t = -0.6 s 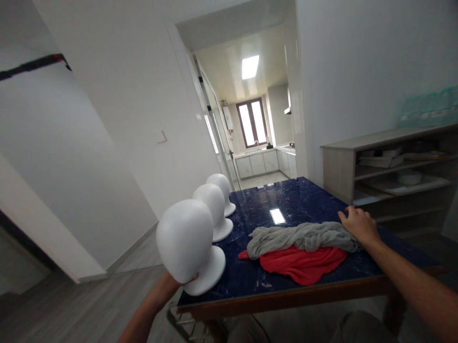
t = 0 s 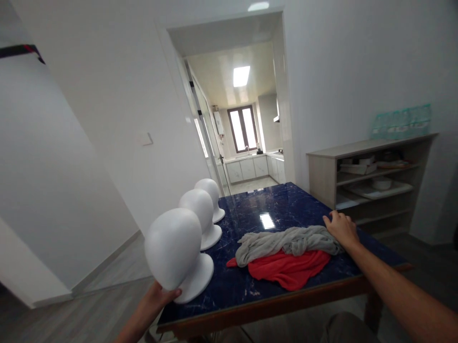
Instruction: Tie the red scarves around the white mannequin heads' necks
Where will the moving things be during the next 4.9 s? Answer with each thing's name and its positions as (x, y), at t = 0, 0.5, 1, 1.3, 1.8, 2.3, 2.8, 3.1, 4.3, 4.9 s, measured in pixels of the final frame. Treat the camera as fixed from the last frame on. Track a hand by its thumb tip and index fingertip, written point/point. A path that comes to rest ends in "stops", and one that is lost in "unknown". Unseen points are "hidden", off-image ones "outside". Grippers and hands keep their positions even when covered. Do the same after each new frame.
gray scarf: (288, 242) (288, 242) (291, 230) (252, 212) (232, 219) stops
bunch of red scarves: (286, 268) (286, 268) (298, 244) (267, 212) (244, 213) stops
left hand: (180, 286)/(177, 272) (249, 321)/(253, 290) (289, 248)/(290, 243) (270, 219)/(268, 218) (269, 224)/(262, 216) (271, 238)/(267, 228) stops
right hand: (325, 217)/(331, 216) (325, 216)/(330, 216) (326, 216)/(331, 216) (325, 215)/(330, 216) (324, 216)/(330, 217) (307, 224)/(308, 216) (282, 233)/(282, 222) (282, 233)/(282, 222) unknown

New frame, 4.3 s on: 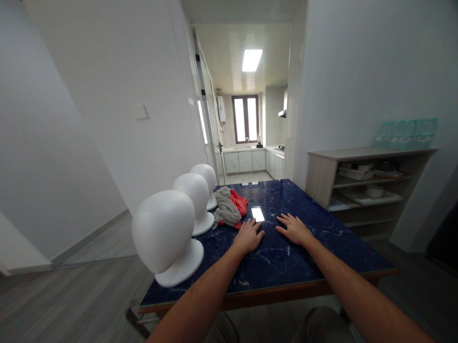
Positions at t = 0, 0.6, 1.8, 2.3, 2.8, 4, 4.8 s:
white mannequin head: (167, 236) (167, 236) (167, 236) (192, 230) (221, 224) (268, 203) (269, 205)

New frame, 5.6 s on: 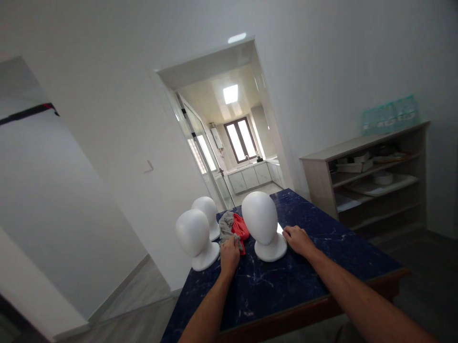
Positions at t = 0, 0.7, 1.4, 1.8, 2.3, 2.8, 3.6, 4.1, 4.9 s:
gray scarf: (228, 229) (211, 235) (203, 240) (182, 235) (139, 271) (105, 294) (144, 281) (260, 197) (267, 232)
left hand: (236, 240)/(238, 241) (235, 239)/(238, 242) (221, 219)/(226, 221) (191, 186)/(197, 188) (198, 189)/(208, 196) (200, 213)/(208, 221) (188, 174)/(200, 169) (132, 144)/(140, 150) (203, 197)/(207, 194)
right hand: (283, 232)/(283, 235) (283, 231)/(285, 235) (285, 231)/(287, 235) (305, 213)/(304, 215) (225, 242)/(230, 208) (223, 215)/(225, 213) (205, 268)/(216, 260) (282, 190)/(283, 193) (300, 211)/(308, 216)

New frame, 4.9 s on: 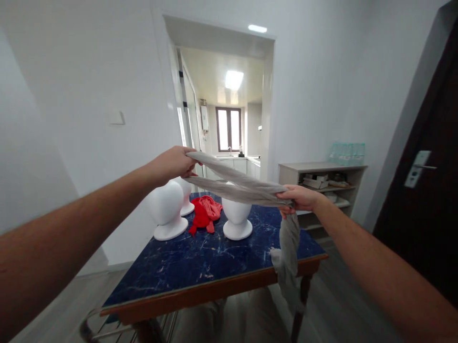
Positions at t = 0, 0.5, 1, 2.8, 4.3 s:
gray scarf: (265, 194) (280, 206) (290, 203) (250, 230) (243, 235)
left hand: (198, 167)/(203, 166) (193, 152)/(202, 150) (183, 141)/(191, 137) (236, 236)/(241, 229) (235, 230)/(232, 229)
right hand: (278, 197)/(281, 203) (294, 210)/(289, 217) (305, 205)/(303, 218) (249, 230)/(249, 228) (250, 230)/(247, 227)

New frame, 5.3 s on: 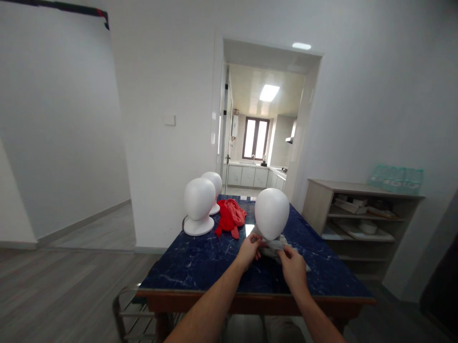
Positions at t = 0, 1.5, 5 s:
gray scarf: (273, 248) (285, 253) hidden
left hand: (264, 238)/(260, 239) (269, 243)/(261, 226) (273, 253)/(271, 242)
right hand: (279, 248)/(275, 246) (301, 236)/(296, 241) unknown

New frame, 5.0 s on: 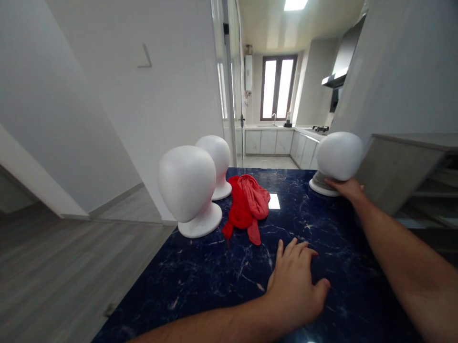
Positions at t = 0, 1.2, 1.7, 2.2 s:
white mannequin head: (189, 190) (191, 193) (184, 194) (295, 227)
left hand: (331, 285)/(321, 256) (199, 222)/(179, 209) (208, 218)/(194, 207) (308, 263)/(280, 229)

